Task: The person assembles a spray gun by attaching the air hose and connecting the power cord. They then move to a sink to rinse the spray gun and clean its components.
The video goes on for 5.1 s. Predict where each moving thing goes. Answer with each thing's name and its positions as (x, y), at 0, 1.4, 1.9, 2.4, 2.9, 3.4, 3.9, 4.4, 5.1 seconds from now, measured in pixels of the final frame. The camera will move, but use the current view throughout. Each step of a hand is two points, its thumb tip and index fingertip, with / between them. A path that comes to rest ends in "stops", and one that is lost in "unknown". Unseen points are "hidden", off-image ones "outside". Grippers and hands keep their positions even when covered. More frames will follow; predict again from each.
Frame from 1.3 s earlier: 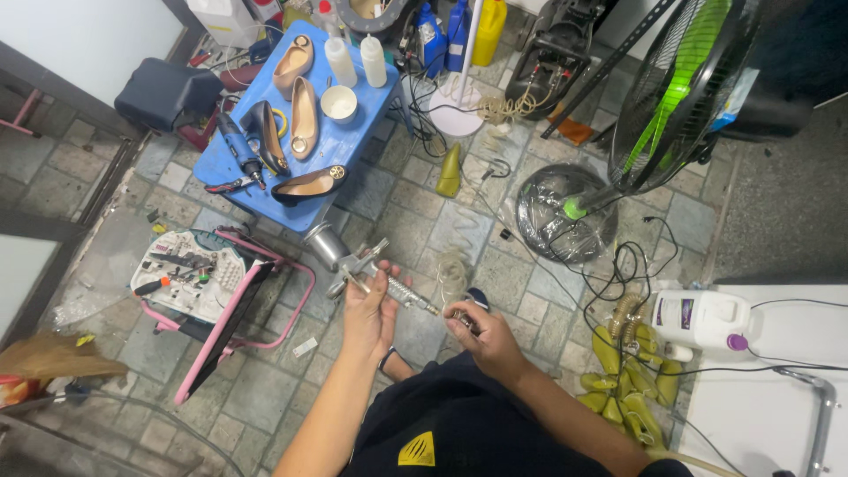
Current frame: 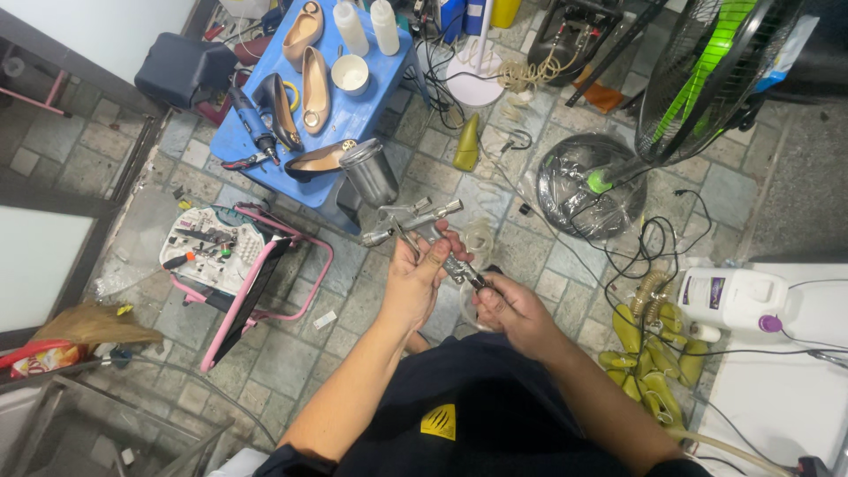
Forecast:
silver spray gun with cup: (404, 221) (495, 198) (503, 257) (517, 280) (511, 292) (501, 307) (495, 323) (487, 311) (498, 296)
translucent coiled air hose: (477, 236) (409, 251) (391, 240) (393, 256) (388, 249) (398, 248) (395, 243) (396, 249) (384, 233)
left hand: (445, 242)/(442, 226) (436, 292)/(424, 264) (416, 306)/(422, 284) (419, 319)/(416, 298) (417, 312)/(411, 294) (409, 304)/(406, 298) (402, 305)/(400, 299) (401, 317)/(397, 313) (393, 293)/(392, 290)
right hand: (482, 289)/(472, 299) (441, 262)/(433, 246) (461, 328)/(446, 245) (484, 303)/(465, 280) (468, 314)/(452, 282) (452, 322)/(434, 296) (442, 331)/(427, 303) (439, 328)/(421, 303) (446, 309)/(426, 286)

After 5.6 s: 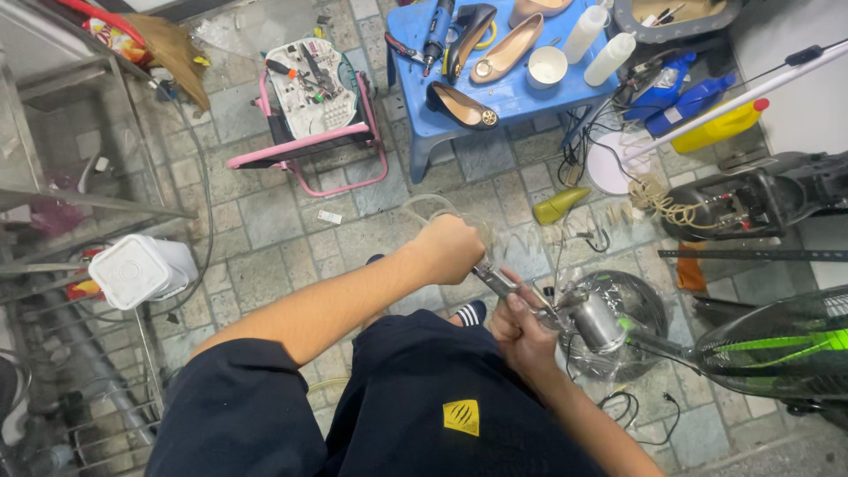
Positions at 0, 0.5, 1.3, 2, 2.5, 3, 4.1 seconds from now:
silver spray gun with cup: (554, 315) (567, 319) (652, 229) (598, 218) (563, 219) (597, 230) (590, 244)
translucent coiled air hose: (496, 238) (528, 254) (529, 231) (564, 203) (593, 225) (636, 233) (649, 240)
left hand: (457, 262)/(456, 259) (487, 271)/(484, 271) (556, 285)/(547, 282) (540, 147)/(553, 162) (542, 96)/(561, 119) (571, 112)/(583, 132) (569, 124)/(580, 141)
right hand: (515, 298)/(502, 271) (543, 299)/(530, 278) (612, 269)/(601, 222) (566, 224)/(561, 232) (537, 229)/(541, 237) (576, 238)/(580, 247) (568, 254)/(572, 273)

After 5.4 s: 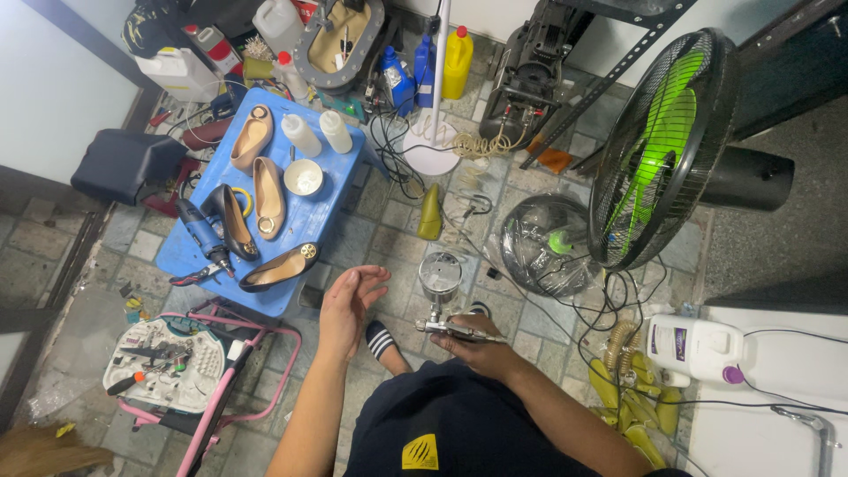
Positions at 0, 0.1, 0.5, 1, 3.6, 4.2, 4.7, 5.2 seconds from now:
silver spray gun with cup: (440, 313) (439, 313) (440, 309) (572, 257) hidden (518, 362) (424, 233) (399, 175)
translucent coiled air hose: (466, 272) (465, 271) (466, 271) (441, 287) outside (442, 309) (386, 304) (421, 212)
left hand: (354, 272)/(378, 270) (352, 272)/(376, 270) (350, 272)/(373, 269) (342, 275)/(361, 270) (693, 476)/(677, 455) (454, 321)/(458, 317) (402, 263)/(405, 251) (407, 200)/(399, 191)
right hand: (434, 341)/(446, 340) (432, 341)/(446, 340) (432, 339)/(443, 335) (539, 258)/(543, 254) outside (491, 360)/(490, 362) (395, 238)/(395, 236) (388, 200)/(380, 183)

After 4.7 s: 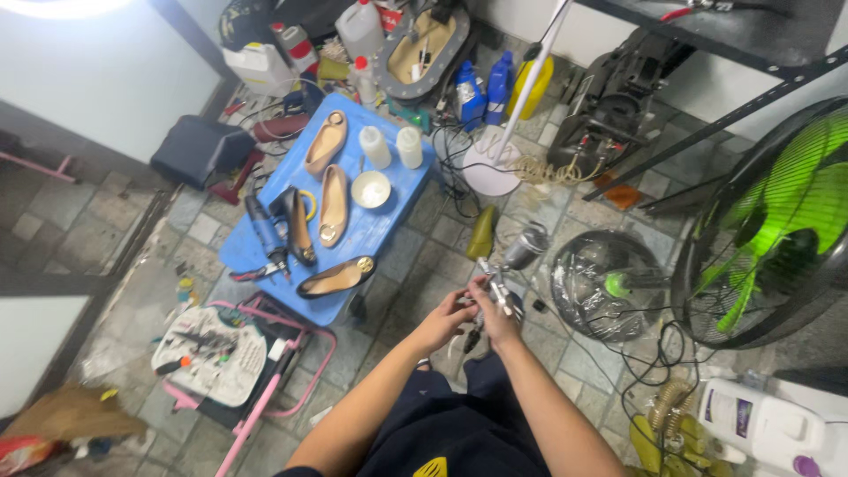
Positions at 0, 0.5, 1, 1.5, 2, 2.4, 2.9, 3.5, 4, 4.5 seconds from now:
silver spray gun with cup: (504, 278) (470, 202) (435, 224) (417, 240) hidden hidden hidden hidden hidden hidden
translucent coiled air hose: (458, 351) (497, 209) (464, 197) (455, 208) (477, 205) stops
black power cord with plug: hidden hidden (468, 198) (456, 191) (469, 196) (471, 194) (429, 168) (457, 167) (509, 204) (464, 169)
left hand: (475, 304)/(475, 289) (475, 228)/(467, 218) (441, 232)/(425, 222) (416, 246)/(411, 240) (407, 176)/(399, 169) (410, 176)/(403, 171) (387, 205)/(377, 203) (435, 207)/(429, 208) (460, 179)/(467, 176) (469, 182)/(477, 187)
right hand: (472, 279)/(471, 275) (457, 228)/(449, 207) (463, 206)/(467, 203) (453, 197)/(447, 186) (467, 201)/(458, 188) (468, 197)/(461, 186) (426, 173)/(418, 157) (457, 171)/(450, 161) (508, 212)/(498, 207) (462, 168)/(457, 173)

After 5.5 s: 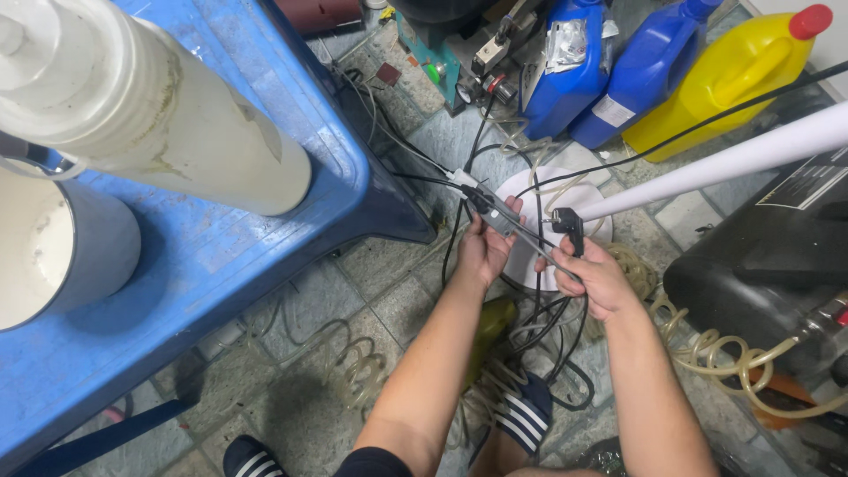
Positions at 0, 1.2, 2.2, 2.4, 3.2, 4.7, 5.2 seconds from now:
black power cord with plug: (566, 221) (522, 211) (540, 210) (509, 232) (484, 253) (450, 290) (454, 271)
dark gray power strip: (488, 205) (453, 228) (461, 243) (459, 246) (458, 250) (433, 255) (439, 263)
left hand: (468, 197)/(501, 184) (496, 245)/(476, 234) (483, 240)/(478, 227) (482, 242)/(477, 225) (480, 256)/(478, 239) (448, 259)/(440, 241) (428, 264)/(434, 264)
right hand: (558, 251)/(567, 249) (493, 222)/(513, 209) (528, 212)/(546, 213) (519, 236)/(526, 213) (484, 245)/(488, 236) (450, 276)/(446, 284) (456, 259)/(459, 267)

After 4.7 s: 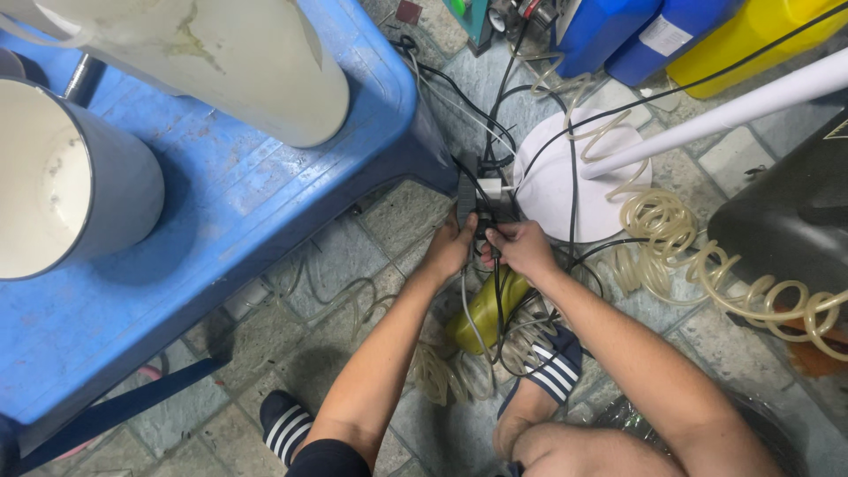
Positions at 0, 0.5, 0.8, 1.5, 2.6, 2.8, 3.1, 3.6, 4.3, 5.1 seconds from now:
silver spray gun with cup: hidden hidden hidden hidden (394, 252) (423, 260) (430, 259) (426, 250) (432, 255) (501, 317)
translucent coiled air hose: (444, 374) (444, 374) (444, 374) (444, 374) (428, 367) (430, 377) (437, 381) (433, 377) (416, 378) (297, 357)
black power cord with plug: (488, 236) (492, 215) (477, 218) (495, 213) (490, 226) (490, 226) (490, 226) (490, 226) hidden hidden
left hand: (479, 206)/(468, 189) (457, 213)/(461, 215) (369, 237)/(368, 230) (336, 213)/(321, 200) (363, 283)/(358, 273) (378, 290)/(379, 277) (385, 289)/(388, 272) (385, 286)/(386, 271) (392, 290)/(395, 276) (417, 353)/(434, 321)
right hand: (481, 225)/(476, 234) (487, 207)/(489, 216) (469, 222)/(487, 217) (474, 223)/(484, 209) (768, 273)/(774, 258) outside outside outside outside (440, 327)/(441, 281)

